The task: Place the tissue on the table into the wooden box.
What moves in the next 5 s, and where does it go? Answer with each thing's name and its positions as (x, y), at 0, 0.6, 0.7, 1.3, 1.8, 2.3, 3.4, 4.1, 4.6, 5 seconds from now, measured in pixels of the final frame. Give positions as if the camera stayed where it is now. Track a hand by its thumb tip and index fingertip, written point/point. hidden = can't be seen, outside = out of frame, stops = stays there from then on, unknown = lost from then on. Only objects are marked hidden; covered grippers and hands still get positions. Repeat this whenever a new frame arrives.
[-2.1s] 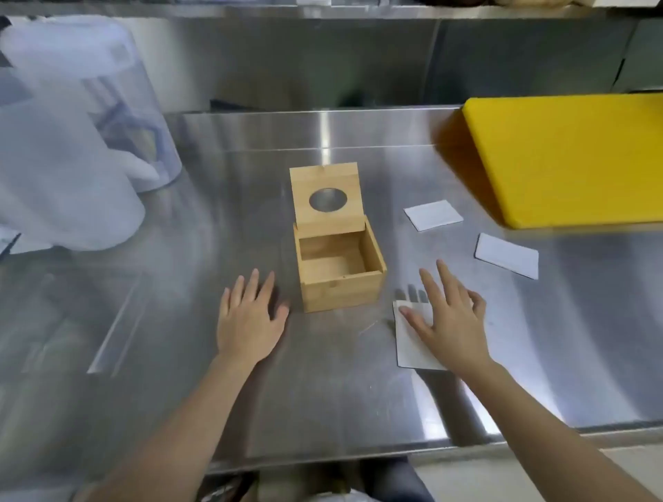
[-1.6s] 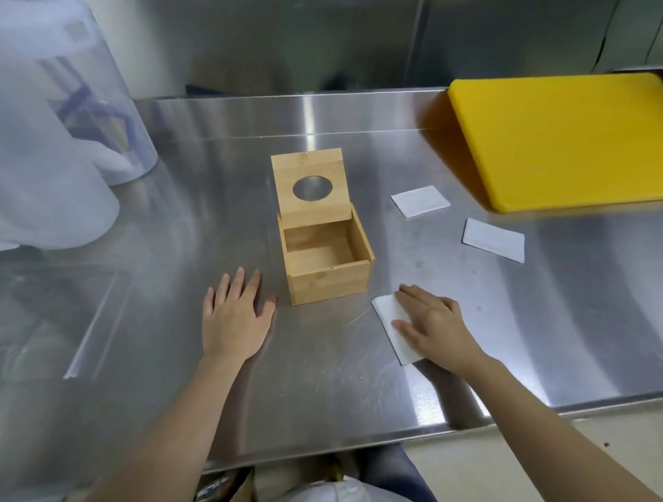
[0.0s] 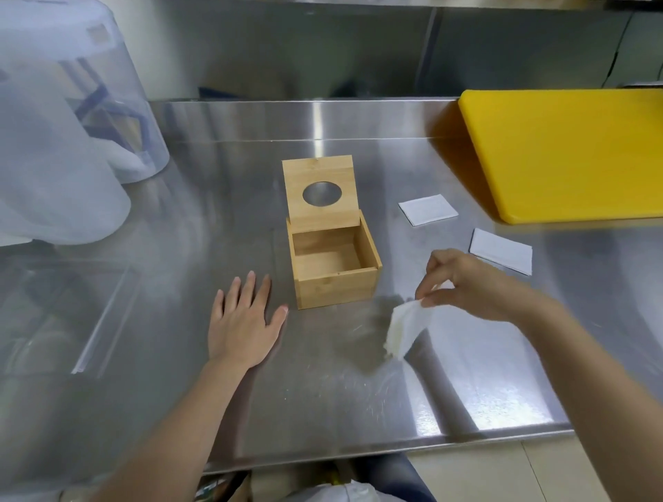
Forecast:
white folded tissue: (407, 327) (337, 274) (336, 271) (323, 272) (324, 269) (324, 269) (324, 269) (324, 269) (324, 269) hidden
white folded tissue: (428, 210) (428, 210) (428, 210) (428, 210) (423, 210) (419, 210) (430, 212) (432, 192) (354, 265) (337, 273)
left hand: (282, 302)/(266, 272) (282, 300)/(268, 271) (283, 299)/(268, 270) (282, 301)/(268, 274) (279, 301)/(266, 274) (282, 300)/(265, 285) (282, 292)/(266, 284) (282, 296)/(264, 284) (284, 294)/(266, 273) (283, 295)/(267, 283)
right hand: (419, 300)/(411, 299) (329, 247)/(327, 249) (329, 250)/(327, 253) (323, 248)/(331, 246) (390, 197)/(386, 203) (434, 214)/(422, 206) (424, 196)/(421, 195) (437, 173)/(433, 174) (358, 243)/(360, 244) (331, 258)/(338, 263)

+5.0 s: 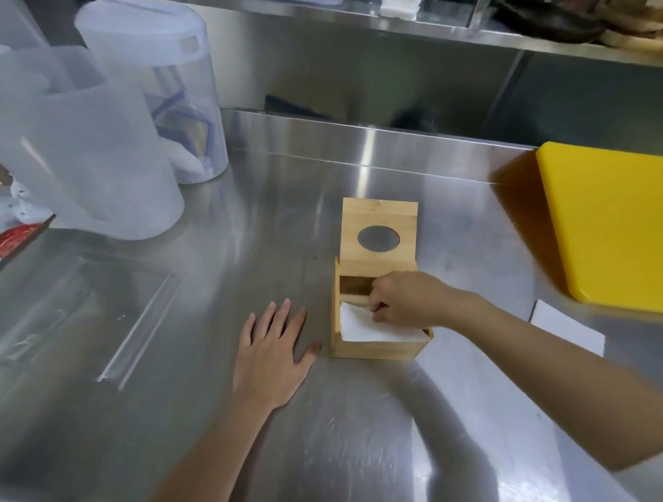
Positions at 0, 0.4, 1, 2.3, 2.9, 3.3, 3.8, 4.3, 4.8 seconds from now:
white folded tissue: (378, 325) (361, 320) (366, 318) (366, 318) (366, 318) hidden hidden hidden hidden
white folded tissue: (569, 329) (569, 329) (569, 329) (554, 341) (476, 329) (383, 337) (363, 321) (361, 319) (372, 321)
left hand: (317, 337)/(301, 315) (315, 340)/(300, 311) (312, 341)/(297, 305) (316, 342)/(297, 310) (316, 342)/(299, 310) (317, 339)/(300, 310) (315, 341)/(300, 312) (315, 341)/(300, 311) (300, 275)/(292, 263)
right hand: (376, 309)/(382, 314) (371, 300)/(372, 301) (420, 286)/(414, 287) (563, 323)/(564, 326) (481, 305)/(484, 314) (381, 308)/(385, 315) (376, 304)/(379, 306) (366, 299)/(376, 299) (410, 256)/(400, 253)

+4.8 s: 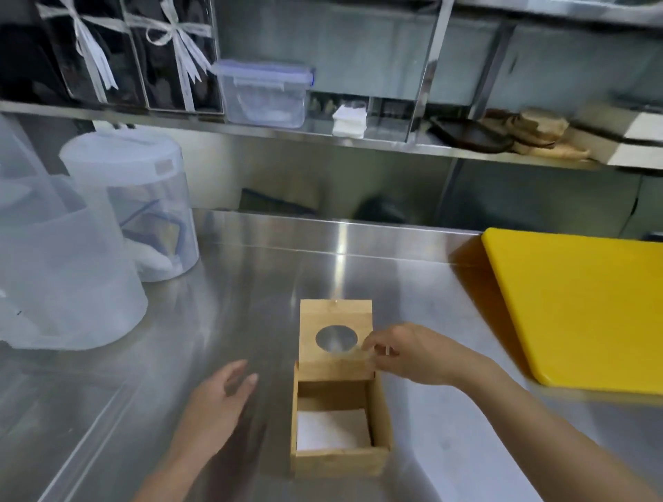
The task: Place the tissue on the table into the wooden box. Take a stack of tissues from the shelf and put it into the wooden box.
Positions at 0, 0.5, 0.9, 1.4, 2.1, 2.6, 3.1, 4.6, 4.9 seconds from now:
stack of white tissues: (350, 121) (350, 121) (350, 121) (352, 124) (358, 135) (351, 162) (365, 157) (350, 370) (348, 382)
left hand: (260, 377)/(253, 363) (307, 106)/(310, 113) (331, 88)/(333, 92) (341, 142)/(342, 113) (326, 125)/(347, 155) (338, 101)/(327, 147) (356, 110)/(347, 116) (327, 369)/(312, 369) (324, 379)/(308, 378)
right hand: (367, 354)/(358, 349) (395, 167)/(391, 170) (379, 115)/(377, 115) (351, 139)/(352, 117) (372, 133)/(378, 126) (371, 142)/(363, 137) (407, 125)/(372, 152) (370, 375)/(383, 380) (364, 387)/(385, 388)

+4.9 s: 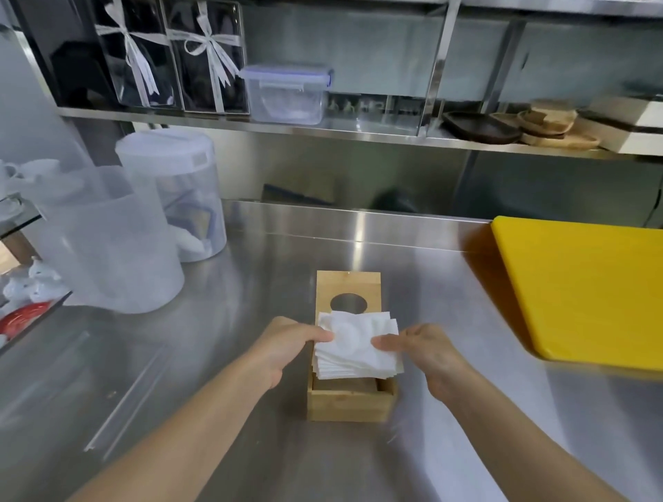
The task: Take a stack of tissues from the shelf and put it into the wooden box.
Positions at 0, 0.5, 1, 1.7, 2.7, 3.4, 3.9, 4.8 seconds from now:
stack of white tissues: (357, 345) (349, 357) (351, 359) stops
left hand: (335, 335)/(322, 336) (326, 344)/(307, 356) (344, 341)/(317, 348) (346, 347)/(326, 342) (330, 350)/(323, 356) (345, 359)/(352, 357) (347, 359)/(349, 341) (331, 367)/(332, 376)
right hand: (369, 341)/(388, 344) (355, 357)/(370, 361) (357, 352)/(381, 355) (366, 357)/(377, 355) (381, 342)/(378, 348) (375, 361)/(371, 370) (366, 372)/(362, 357) (378, 357)/(377, 368)

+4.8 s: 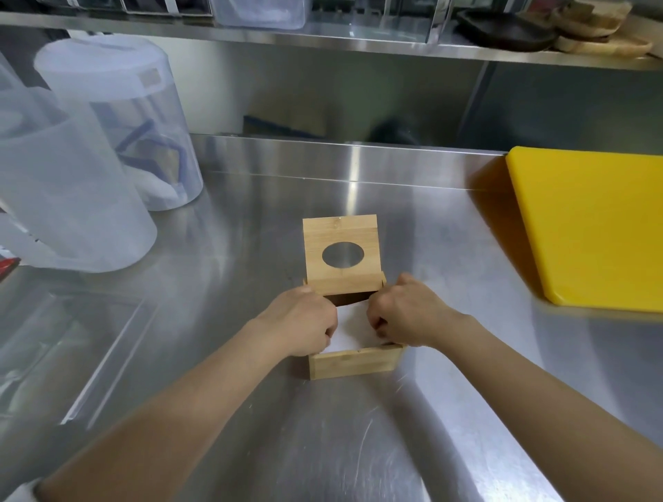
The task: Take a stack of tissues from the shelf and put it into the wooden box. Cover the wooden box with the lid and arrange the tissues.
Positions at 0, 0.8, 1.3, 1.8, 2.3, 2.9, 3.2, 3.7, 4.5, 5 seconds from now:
stack of white tissues: (353, 328) (353, 328) (353, 328) (353, 328) (353, 328) (353, 328) (353, 328) (347, 326) (336, 324) (342, 319)
wooden tissue box with hinged lid: (349, 309) (349, 309) (352, 319) (354, 321) (353, 328) stops
left hand: (327, 327)/(328, 336) (314, 288)/(302, 269) (314, 291)/(310, 285) (304, 252)/(316, 264) (326, 328)/(326, 286) (354, 328)/(327, 273) (356, 331)/(332, 276) (359, 328)/(332, 273) (359, 330)/(347, 287) (346, 313)/(333, 317)
right hand: (379, 315)/(378, 325) (378, 281)/(376, 263) (384, 287)/(386, 279) (393, 243)/(379, 261) (377, 313)/(373, 280) (373, 310)/(365, 295) (342, 309)/(342, 311) (335, 306)/(332, 285) (342, 308)/(360, 310) (352, 309)/(353, 309)

